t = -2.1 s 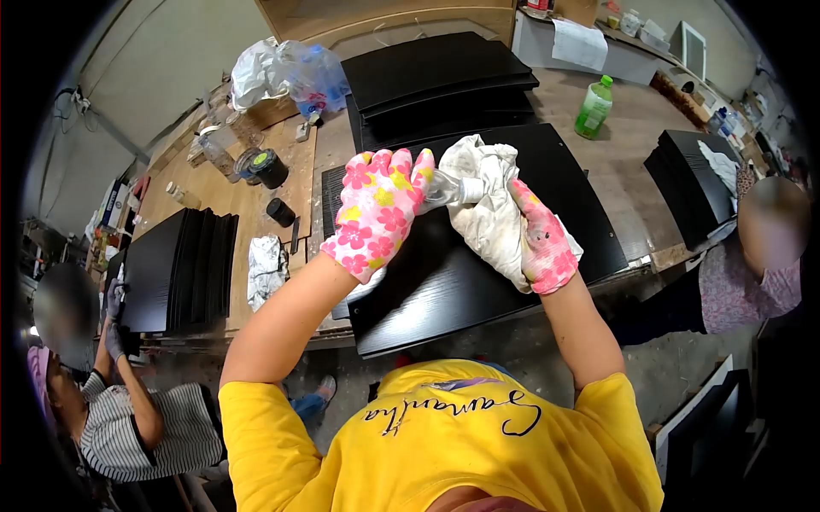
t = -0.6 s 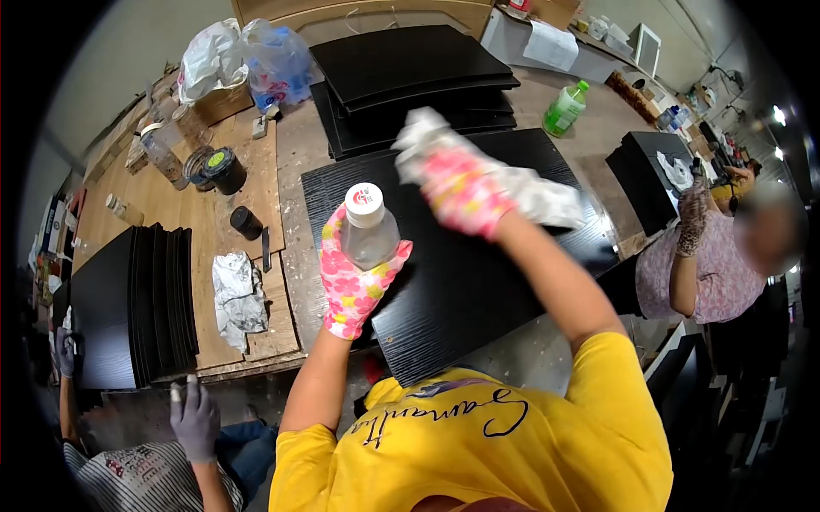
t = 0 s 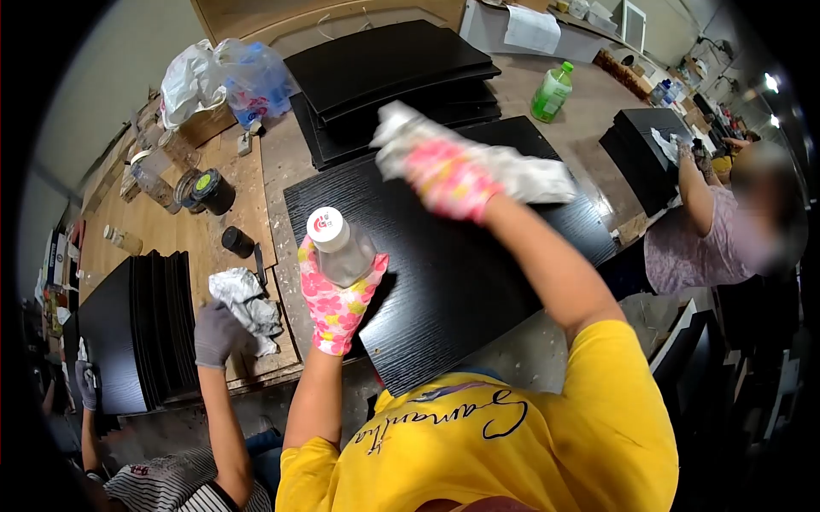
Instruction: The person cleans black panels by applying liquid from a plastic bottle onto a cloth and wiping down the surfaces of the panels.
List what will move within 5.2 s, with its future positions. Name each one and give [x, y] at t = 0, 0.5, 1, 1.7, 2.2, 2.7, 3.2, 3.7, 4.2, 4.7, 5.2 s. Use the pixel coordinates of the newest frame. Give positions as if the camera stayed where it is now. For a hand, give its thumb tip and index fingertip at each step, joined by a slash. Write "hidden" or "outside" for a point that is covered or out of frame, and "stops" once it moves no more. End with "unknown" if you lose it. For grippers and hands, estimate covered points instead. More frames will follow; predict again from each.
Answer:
clear plastic bottle with white cap: [341, 251] [348, 251] [360, 245] [278, 320] [279, 322] [287, 320] stops
white wiping cloth: [474, 156] [537, 147] [531, 141] [422, 276] [462, 302] [597, 201] [632, 172] [665, 143] [539, 166] [388, 238] [382, 207]
black wood-grain panel: [448, 250] [448, 250] [448, 250] [448, 250] [448, 250] [455, 232] [442, 238] [480, 171] [437, 223] stops
left hand: [387, 267]/[325, 226] [387, 263]/[321, 224] [392, 263]/[327, 223] [308, 316]/[271, 312] [320, 378]/[297, 365] [436, 384]/[417, 366] [464, 410]/[446, 381] [150, 239]/[247, 213] [370, 286]/[306, 241] [416, 360]/[404, 349] [417, 360]/[404, 348]
right hand: [410, 182]/[397, 167] [472, 130]/[471, 116] [482, 128]/[481, 124] [400, 355]/[369, 332] [416, 379]/[395, 328] [598, 220]/[595, 202] [544, 155]/[522, 143] [699, 109]/[683, 84] [535, 156]/[538, 126] [383, 242]/[359, 232] [381, 207]/[365, 189]

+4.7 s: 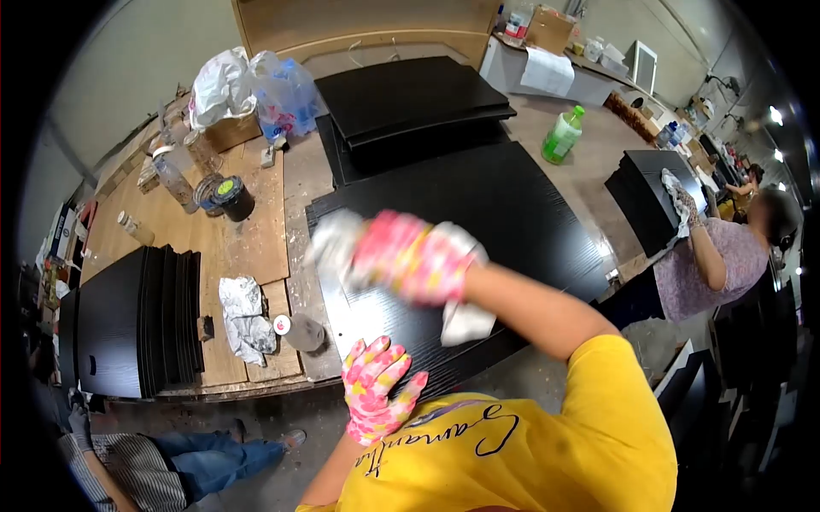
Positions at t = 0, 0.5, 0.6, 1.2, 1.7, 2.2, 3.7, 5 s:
clear plastic bottle with white cap: [301, 332] [301, 332] [301, 332] [301, 332] [301, 332] [301, 332] [301, 332] [387, 318]
white wiping cloth: [404, 262] [400, 233] [529, 174] [551, 230] [598, 243] [598, 253] [615, 314] [565, 304]
left hand: [421, 377]/[412, 364] [421, 378]/[412, 364] [419, 378]/[408, 365] [423, 379]/[341, 346] [415, 378]/[363, 334] [402, 374]/[358, 336] [326, 390]/[312, 372] [385, 332]/[374, 284]
right hand: [399, 265]/[377, 254] [399, 233]/[386, 215] [512, 163]/[504, 145] [547, 256]/[539, 234] [566, 266]/[561, 257] [557, 236]/[554, 223] [632, 297]/[641, 280] [589, 285]/[580, 267]

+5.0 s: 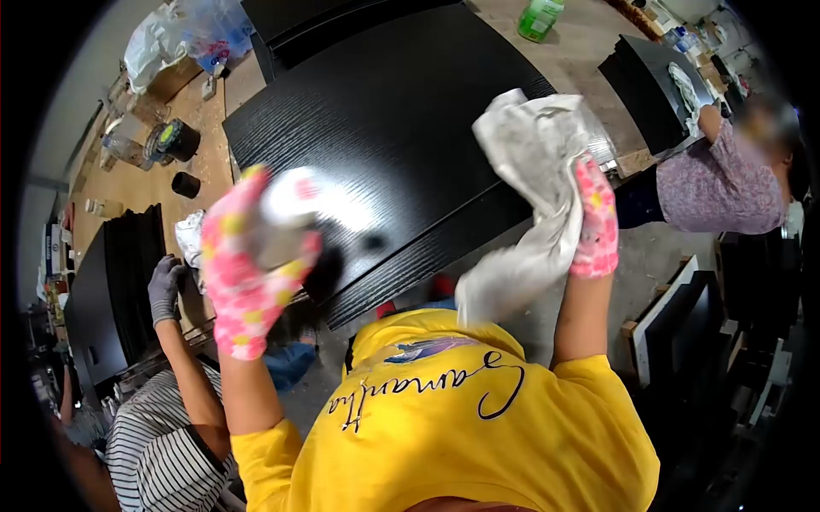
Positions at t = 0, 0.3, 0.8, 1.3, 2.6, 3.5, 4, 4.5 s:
clear plastic bottle with white cap: [282, 220] [466, 184] [479, 179] [339, 158] [219, 178] [237, 252] stops
white wiping cloth: [538, 186] [520, 239] [535, 241] [538, 129] [415, 179] [315, 211] [305, 116] [280, 161]
left hand: [286, 238]/[258, 183] [409, 209]/[468, 144] [436, 201]/[490, 142] [392, 193]/[331, 123] [275, 196]/[216, 153] [248, 286]/[210, 288] [338, 285]/[280, 251] [339, 281]/[287, 251]
right hand: [568, 161]/[557, 139] [545, 187]/[518, 159] [553, 184]/[527, 156] [534, 166]/[542, 148] [429, 212]/[424, 193] [353, 262]/[320, 247] [299, 123]/[282, 118] [279, 157]/[246, 166]

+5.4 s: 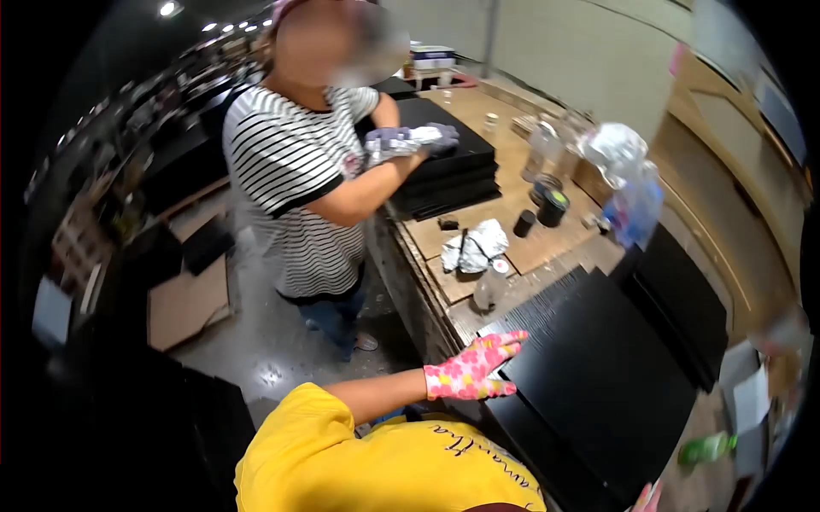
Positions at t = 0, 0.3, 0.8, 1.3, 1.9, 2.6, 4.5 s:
white wiping cloth: hidden hidden hidden outside [674, 432] [655, 435] [559, 378]
black wood-grain panel: [602, 378] [605, 380] [613, 383] [618, 390] [685, 300] stops
left hand: [508, 390]/[522, 342] [512, 394]/[530, 352] [528, 402]/[531, 363] [585, 355]/[571, 344] [619, 274]/[612, 268] [493, 390]/[517, 339] [473, 402]/[502, 379]
right hand: [666, 333]/[661, 308] [646, 477]/[654, 475] [655, 499]/[662, 489] [674, 496]/[668, 493] [708, 431]/[703, 426] [662, 441]/[672, 431] [535, 403]/[553, 388]

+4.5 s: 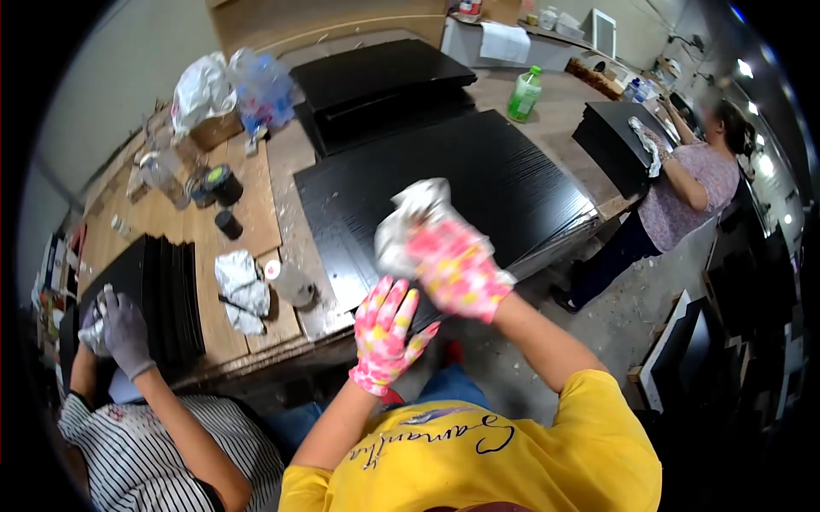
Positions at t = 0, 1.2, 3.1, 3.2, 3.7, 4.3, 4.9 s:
white wiping cloth: [420, 228] hidden [576, 214] [584, 183] [516, 124] [529, 154] [604, 167]
black wood-grain panel: [442, 205] [442, 205] [462, 202] [468, 196] [424, 207] [424, 207] [499, 182]
left hand: [430, 326]/[412, 294] [442, 329]/[403, 299] [430, 311]/[405, 287] [429, 313]/[402, 287] [429, 320]/[389, 286] [432, 318]/[396, 294] [468, 278]/[441, 250]
right hand: [441, 259]/[430, 237] [400, 105]/[386, 96] [575, 174]/[570, 163] [579, 167]/[575, 156] [463, 130]/[462, 112] [510, 190]/[504, 171] [599, 140]/[588, 135]

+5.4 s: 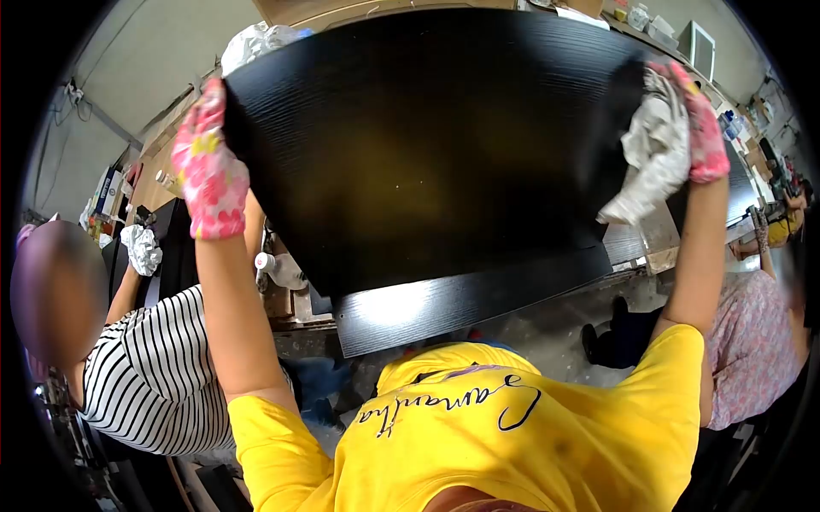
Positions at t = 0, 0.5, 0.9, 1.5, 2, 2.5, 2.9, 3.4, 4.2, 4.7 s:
white wiping cloth: [651, 147] [499, 163] [538, 138] [510, 105] [382, 133] [578, 189] [557, 168] [616, 292] [572, 150] [546, 117]
black wood-grain panel: [442, 147] [400, 226] [407, 237] [416, 230] [416, 230] [416, 230] [416, 230] [475, 216] [430, 81] [423, 58]
left hand: [215, 111]/[212, 95] [321, 293]/[299, 263] [333, 316]/[304, 281] [349, 317]/[307, 277] [334, 315]/[289, 281] [350, 318]/[332, 284] [353, 321]/[316, 288] [379, 334]/[347, 294] [326, 147]/[316, 149] [287, 303]/[274, 285]
right hand: [687, 77]/[665, 61] [477, 206]/[483, 181] [505, 151]/[511, 140] [458, 113]/[468, 101] [375, 163]/[365, 140] [543, 218]/[550, 200] [527, 201]/[541, 175] [619, 220]/[617, 234] [571, 95]/[561, 99] [547, 126]/[553, 116]

